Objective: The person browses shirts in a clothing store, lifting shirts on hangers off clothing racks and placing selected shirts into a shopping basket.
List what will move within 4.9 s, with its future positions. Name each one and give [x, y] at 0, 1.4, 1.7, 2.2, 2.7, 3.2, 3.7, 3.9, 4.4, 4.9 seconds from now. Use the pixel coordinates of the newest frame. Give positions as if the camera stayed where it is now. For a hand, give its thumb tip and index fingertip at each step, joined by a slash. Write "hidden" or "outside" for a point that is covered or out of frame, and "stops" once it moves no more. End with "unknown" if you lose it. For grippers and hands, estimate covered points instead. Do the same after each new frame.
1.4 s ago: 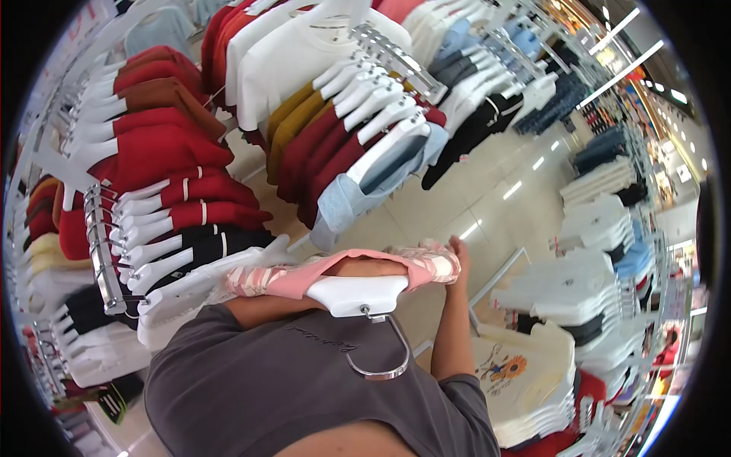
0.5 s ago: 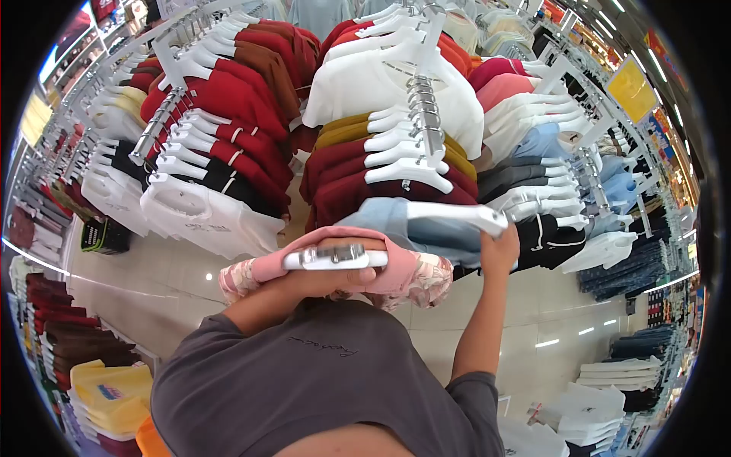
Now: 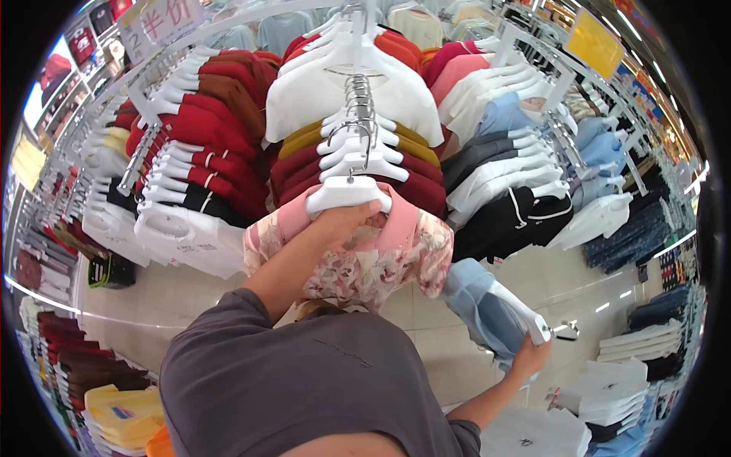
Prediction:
pink floral blouse on hanger: [348, 249] [369, 234] [378, 240] [437, 220] stops
light blue blouse on hanger: [491, 314] [499, 330] [502, 339] [496, 337] [537, 332] [562, 308] [584, 302] [599, 299] [610, 300] [617, 265]
plain white top on hanger: [594, 223] [594, 223] [594, 223] [594, 223] [594, 223] [594, 223] [594, 223] [594, 223] [594, 223] [607, 216]
left hand: [379, 205]/[387, 196] [364, 227]/[361, 221] [372, 228]/[367, 216] [449, 311]/[465, 281] [513, 304]/[526, 286] [550, 278]/[555, 267] [578, 275]/[585, 264] [590, 276]/[593, 268] [606, 281]/[607, 274] [631, 210]/[633, 199]
right hand: [530, 334]/[541, 331] [526, 349]/[532, 355] [527, 358]/[533, 362] [518, 352]/[526, 355] [549, 353]/[555, 358] [572, 340]/[577, 343] [589, 325]/[592, 328] [603, 314]/[607, 317] [612, 315]/[615, 316] [631, 279]/[634, 281]

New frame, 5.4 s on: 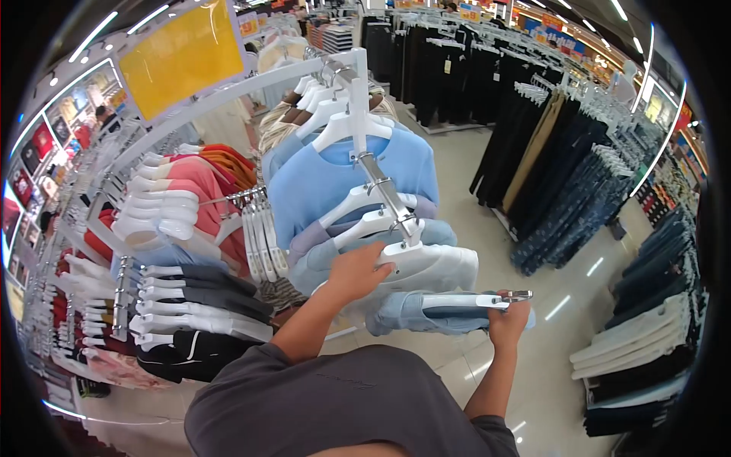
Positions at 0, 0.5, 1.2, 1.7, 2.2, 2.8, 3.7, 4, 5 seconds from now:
light blue blouse on hanger: [440, 314] [455, 304] [442, 304] [402, 297] [378, 294] [373, 301] stops
plain white top on hanger: [417, 272] [405, 276] [373, 320] [361, 375] [358, 381] hidden hidden hidden hidden
left hand: [391, 266]/[383, 245] [403, 265]/[390, 254] [365, 338]/[360, 330] [354, 398]/[348, 391] [359, 405]/[352, 397] unknown
right hand: [494, 309]/[501, 298] [508, 273]/[511, 263] [487, 263]/[487, 248] [437, 250]/[439, 239] [421, 266]/[421, 249] [403, 233]/[400, 220] [404, 233]/[402, 220] [401, 234]/[399, 220] [402, 212]/[399, 189]

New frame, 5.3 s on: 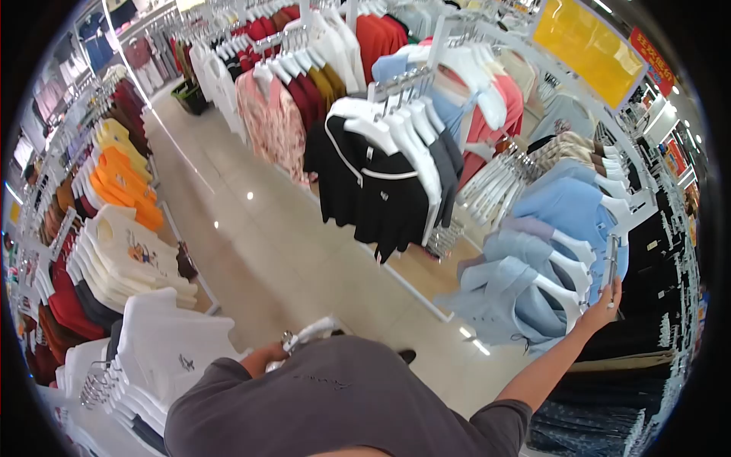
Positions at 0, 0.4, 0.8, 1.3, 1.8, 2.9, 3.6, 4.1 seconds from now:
plain white top on hanger: hidden [293, 338] [291, 322] [311, 319] [320, 334] [305, 274] [311, 216] [325, 197]
black top with white trim on hanger: [365, 189] [365, 189] [365, 189] [365, 189] [365, 189] [363, 184] [365, 204] [385, 288]
right hand: [609, 288]/[616, 277] [614, 285]/[618, 276] [612, 284]/[615, 277] [613, 284]/[618, 277] [613, 285]/[620, 278] [374, 145]/[385, 142] [388, 186]/[395, 174] [388, 284]/[402, 279]

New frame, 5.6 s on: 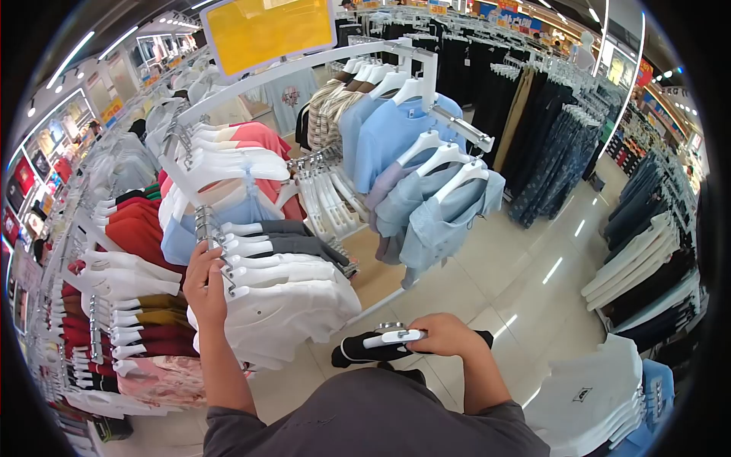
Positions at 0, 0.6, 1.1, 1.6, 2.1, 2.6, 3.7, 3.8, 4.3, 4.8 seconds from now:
black top with white trim on hanger: [394, 346] [393, 358] [385, 359] [379, 360] [379, 363] [359, 373] [318, 388] [307, 395] [284, 426] [283, 444]
left hand: [214, 267]/[221, 263] [211, 265]/[221, 269] [209, 266]/[221, 267] [207, 265]/[217, 258] [207, 263]/[216, 256] [216, 266]/[219, 265] [250, 432]/[266, 427] [240, 443]/[257, 437] outside outside
right hand: [413, 345]/[413, 335] [403, 353]/[404, 345] [391, 359]/[389, 348] [388, 359]/[383, 349] [394, 360]/[389, 350] [379, 380]/[373, 366] [280, 407]/[280, 395] [266, 414]/[268, 402] [249, 447]/[253, 439] outside/[255, 453]

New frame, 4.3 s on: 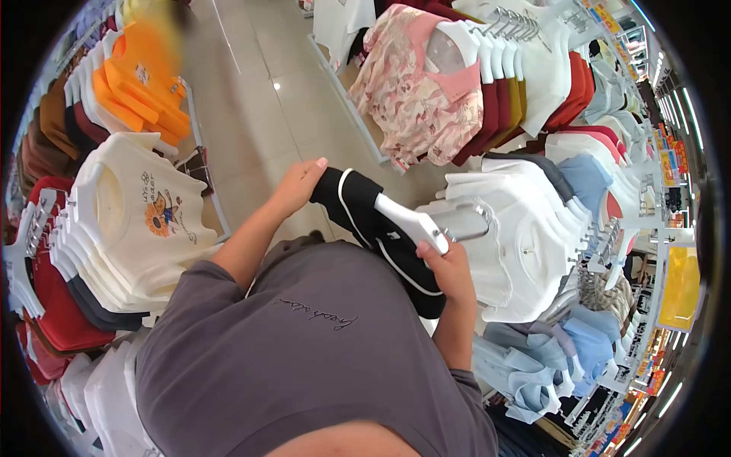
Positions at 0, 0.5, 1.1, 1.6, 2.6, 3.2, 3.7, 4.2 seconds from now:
black top with white trim on hanger: [379, 231] [345, 221] [317, 175] [322, 105] [282, 50] [284, 30] [312, 6] [333, 1]
white lettered T-shirt on hanger: [340, 25] [340, 25] [340, 25] [340, 25] [340, 25] [340, 25] outside outside
left hand: [324, 160]/[327, 180] [298, 157]/[295, 176] [251, 135]/[253, 156] [260, 62]/[262, 79] [242, 14]/[240, 29] outside/[257, 8] outside outside
right hand: [423, 244]/[422, 240] [384, 242]/[385, 226] [354, 168]/[351, 162] [366, 73]/[360, 76] [294, 13]/[297, 18] outside outside outside

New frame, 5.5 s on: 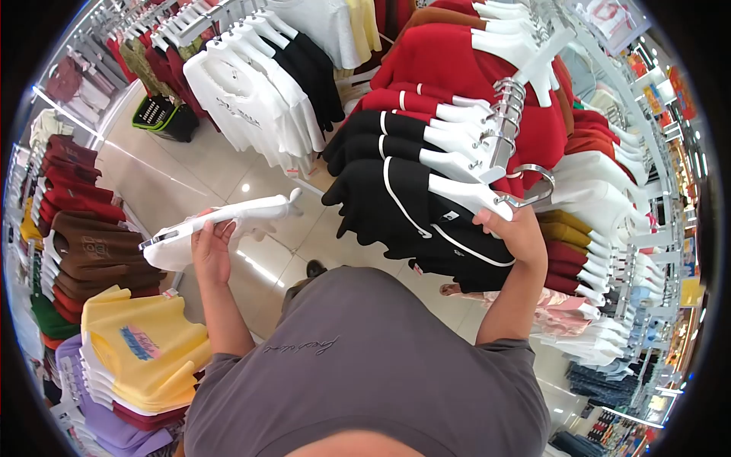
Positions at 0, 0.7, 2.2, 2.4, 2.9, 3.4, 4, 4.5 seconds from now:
black top with white trim on hanger: [423, 223] [416, 217] [400, 213] stops
white lettered T-shirt on hanger: [223, 226] [236, 224] [234, 229] [236, 227] [257, 223] [256, 202] [235, 126] [242, 112]
left hand: [207, 223]/[211, 209] [196, 212]/[206, 201] [211, 219]/[220, 209] [218, 217]/[227, 208] [248, 204]/[258, 199] [232, 172]/[248, 169] [210, 69]/[223, 78] [225, 80]/[229, 91]
right hand: [480, 214]/[478, 207] [493, 197]/[498, 178] [512, 152]/[517, 123] [510, 153]/[517, 123] [498, 155]/[517, 123] [499, 154]/[519, 122] [514, 159]/[528, 134] [516, 157]/[530, 156]

